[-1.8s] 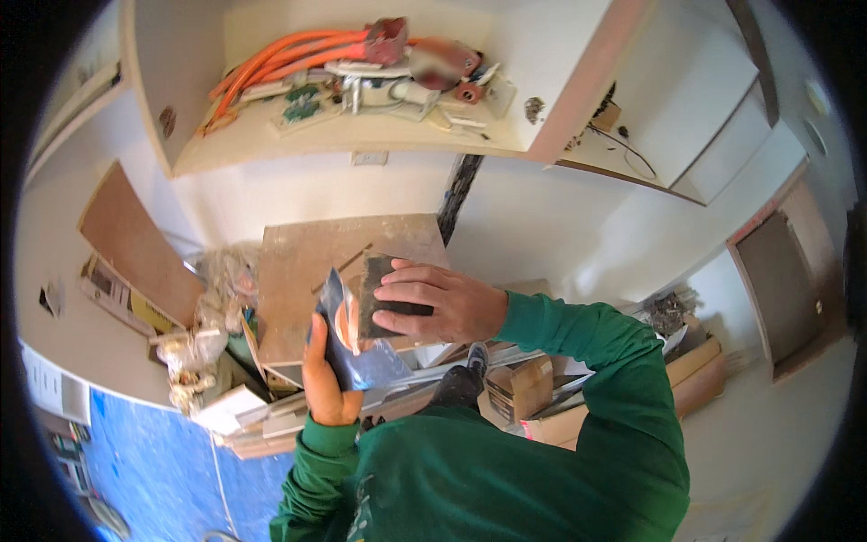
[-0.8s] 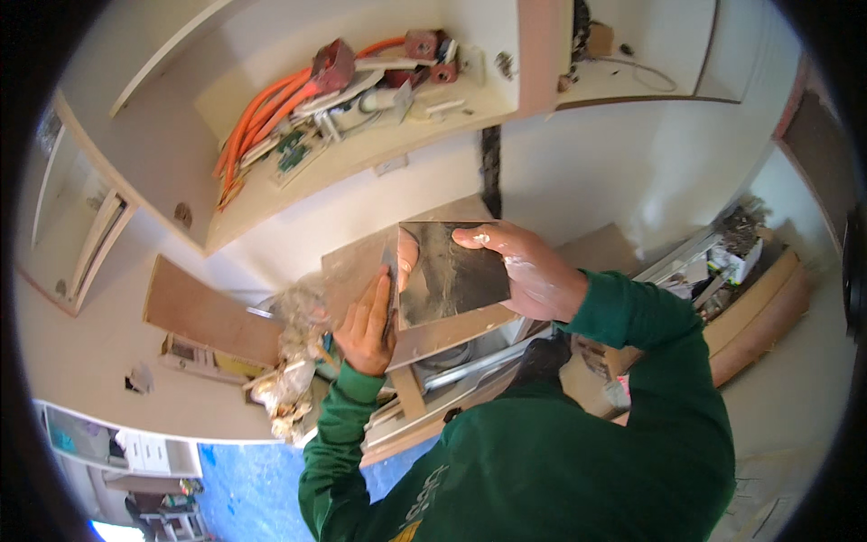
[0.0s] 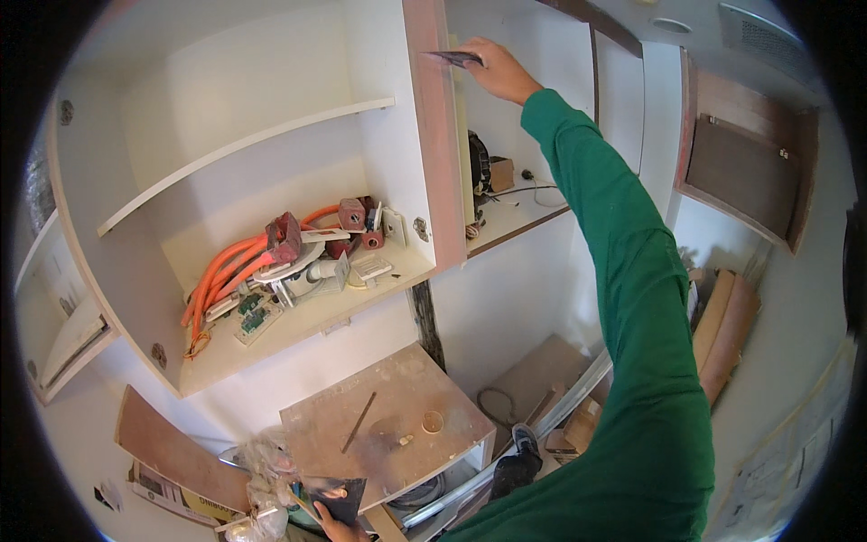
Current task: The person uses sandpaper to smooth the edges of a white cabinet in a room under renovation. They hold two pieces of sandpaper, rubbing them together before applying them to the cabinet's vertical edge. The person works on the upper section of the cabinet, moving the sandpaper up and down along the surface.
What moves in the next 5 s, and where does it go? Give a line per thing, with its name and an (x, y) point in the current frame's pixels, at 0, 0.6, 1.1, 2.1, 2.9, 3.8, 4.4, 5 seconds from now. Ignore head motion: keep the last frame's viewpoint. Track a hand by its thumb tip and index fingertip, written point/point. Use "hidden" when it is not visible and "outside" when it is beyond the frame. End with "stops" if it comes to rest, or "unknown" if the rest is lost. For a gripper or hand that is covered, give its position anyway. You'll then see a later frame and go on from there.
dark steel putty scraper blade: (336, 497) (342, 512) (337, 506) (328, 420) (290, 390) (339, 467) (333, 519) (332, 515)
smudged grey steel putty scraper blade: (454, 58) (433, 49) (434, 82) (441, 235) (396, 336) (469, 56) (434, 30) (436, 64)
left hand: (315, 505)/(322, 494) (326, 520)/(341, 509) (316, 512)/(334, 499) (297, 418)/(317, 422) (268, 423)/(273, 396) (339, 477)/(328, 466) (330, 524)/(326, 524) (324, 517)/(325, 518)
right hand: (467, 64)/(450, 52) (462, 56)/(434, 41) (460, 95)/(431, 75) (454, 252)/(431, 224) (415, 332)/(399, 315) (470, 62)/(464, 54) (456, 35)/(430, 25) (460, 74)/(432, 55)

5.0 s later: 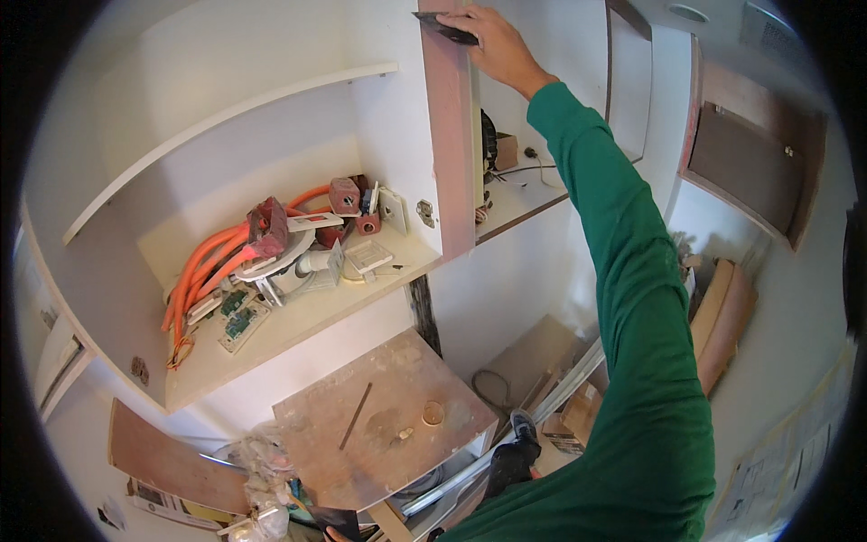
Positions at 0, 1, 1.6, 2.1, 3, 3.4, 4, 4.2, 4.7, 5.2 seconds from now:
dark steel putty scraper blade: (336, 523) (330, 515) (357, 383) (409, 333) (322, 452) (323, 482) (321, 492) (322, 492) (348, 465) (387, 410)
smudged grey steel putty scraper blade: (446, 27) (455, 154) (467, 227) (476, 344) outside (437, 25) (452, 140) (456, 179) (461, 234) (448, 423)
left hand: (329, 527)/(329, 526) (323, 516)/(323, 515) (319, 378)/(341, 363) (382, 316)/(416, 308) (298, 448)/(308, 432) (301, 476)/(311, 465) (299, 486)/(309, 473) (302, 488)/(312, 475) (322, 460)/(332, 446) (364, 402)/(390, 386)
right hand: (473, 40)/(442, 17) (473, 178)/(451, 144) (485, 243)/(464, 216) (481, 380)/(459, 346) (473, 10)/outside (467, 45)/(435, 14) (471, 169)/(448, 131) (474, 205)/(451, 170) (482, 245)/(458, 228) (463, 442)/(428, 437)

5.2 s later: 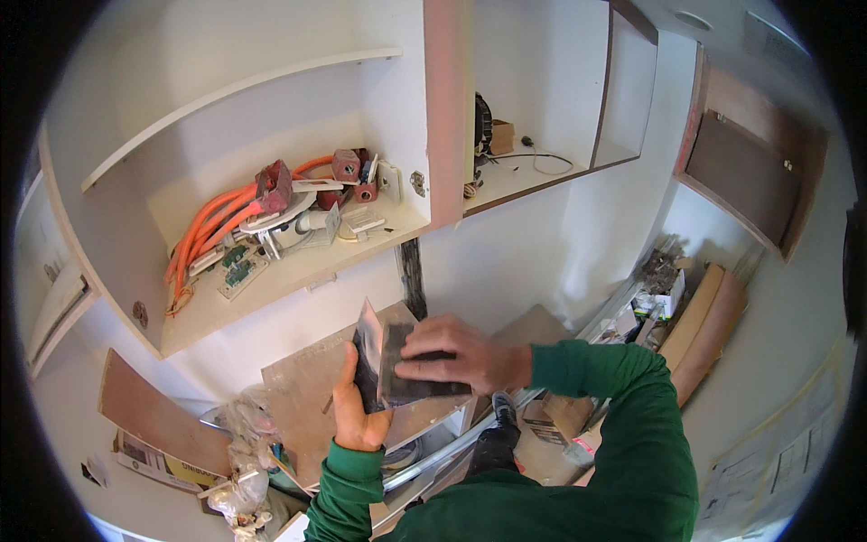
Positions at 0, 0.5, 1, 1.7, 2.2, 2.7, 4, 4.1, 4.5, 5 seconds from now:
dark steel putty scraper blade: (368, 355) (329, 416) (329, 482) (320, 502) (313, 502) (324, 493) (275, 361) (275, 355) (311, 372) (309, 421)
smudged grey steel putty scraper blade: (421, 363) (458, 213) (450, 192) (433, 163) (431, 116) (431, 9) (355, 325) (388, 331) (333, 293) (325, 374)
left hand: (347, 345)/(373, 333) (298, 406)/(311, 390) (307, 479)/(316, 468) (342, 512)/(306, 487) (335, 511)/(300, 496) (307, 492)/(307, 477) (223, 374)/(241, 343) (226, 364)/(247, 333) (297, 372)/(326, 373) (318, 401)/(322, 399)
right hand: (435, 388)/(400, 371) (461, 218)/(461, 203) (450, 201)/(460, 184) (430, 172)/(444, 153) (428, 127)/(442, 107) (424, 20)/outside (363, 298)/(351, 307) (368, 315)/(356, 337) (363, 286)/(341, 294) (329, 352)/(315, 349)

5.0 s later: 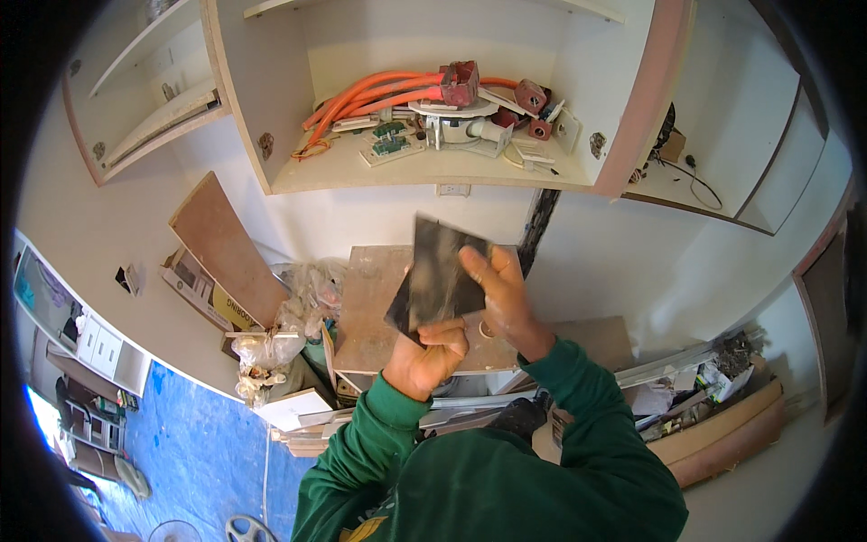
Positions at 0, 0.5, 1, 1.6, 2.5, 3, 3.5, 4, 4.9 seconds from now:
dark steel putty scraper blade: (404, 309) (389, 260) (452, 319) (434, 284) (503, 175) outside stops
smudged grey steel putty scraper blade: (448, 271) (475, 273) (501, 246) (487, 243) (580, 206) outside hidden hidden outside
left hand: (423, 294)/(429, 294) (341, 268)/(370, 266) (414, 305)/(421, 308) (399, 260)/(422, 247) (475, 194)/(493, 180) outside outside outside outside
right hand: (466, 252)/(449, 244) (498, 269)/(487, 268) (522, 251)/(509, 249) (507, 270)/(481, 252) (604, 187)/(582, 176) unknown

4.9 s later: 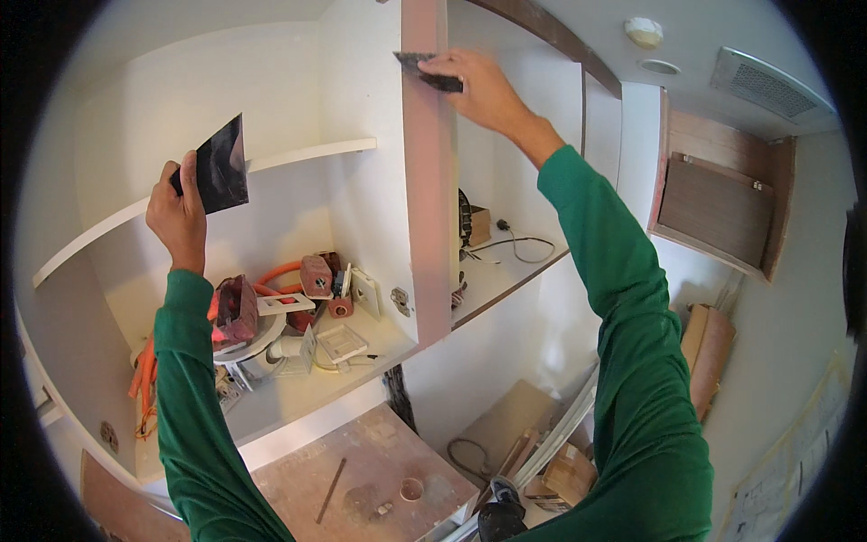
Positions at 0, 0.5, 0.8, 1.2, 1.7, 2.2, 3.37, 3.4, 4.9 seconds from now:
dark steel putty scraper blade: (218, 168) (218, 171) (220, 172) (217, 168) (221, 182) (346, 346) (234, 194) (240, 205) (247, 203)
smudged grey steel putty scraper blade: (428, 70) outside outside (429, 14) (428, 121) (456, 399) outside outside outside
left hand: (191, 154)/(183, 169) (194, 155)/(184, 177) (196, 157)/(185, 181) (192, 156)/(183, 174) (161, 173)/(199, 176) (316, 318)/(360, 300) (229, 170)/(219, 156) (235, 178)/(224, 161) (244, 182)/(231, 158)
right hand: (447, 88)/(420, 63) outside outside (437, 28)/(421, 11) (453, 136)/(426, 112) (469, 439)/(442, 428) outside outside outside

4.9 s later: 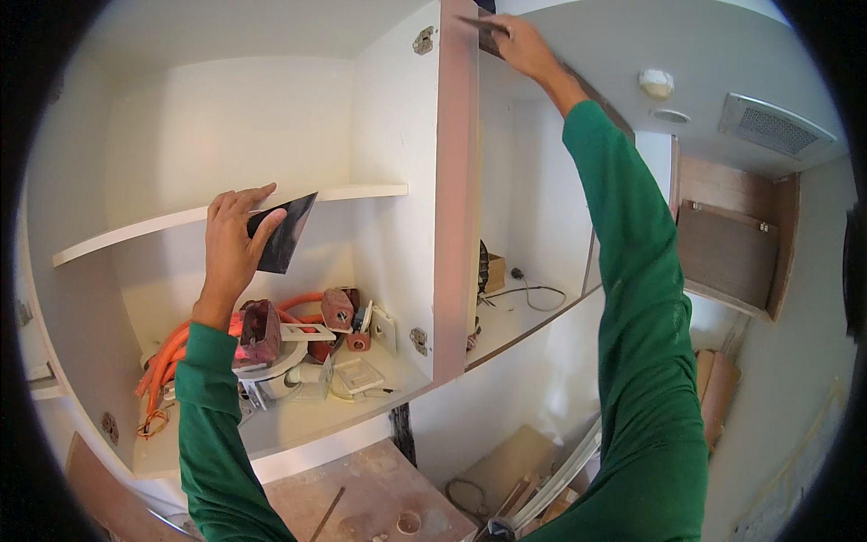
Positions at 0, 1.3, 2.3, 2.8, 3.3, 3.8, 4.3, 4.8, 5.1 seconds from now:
dark steel putty scraper blade: (282, 233) (277, 232) (365, 381) (297, 381) (323, 290) (277, 241) (278, 237) stops
smudged grey steel putty scraper blade: (482, 26) (457, 111) (481, 467) (489, 318) (476, 303) (493, 7) (470, 0) (467, 17) (465, 29)
left hand: (281, 213)/(269, 188) (273, 213)/(265, 189) (321, 358)/(381, 338) (274, 436)/(269, 364) (306, 318)/(300, 285) (282, 213)/(266, 185) stops
right hand: (495, 38)/(481, 17) (474, 128)/(458, 101) (480, 492)/(466, 483) (549, 287)/(504, 284) (503, 259)/(471, 268) (504, 11)/(490, 1) outside (470, 10)/outside (477, 34)/(458, 17)

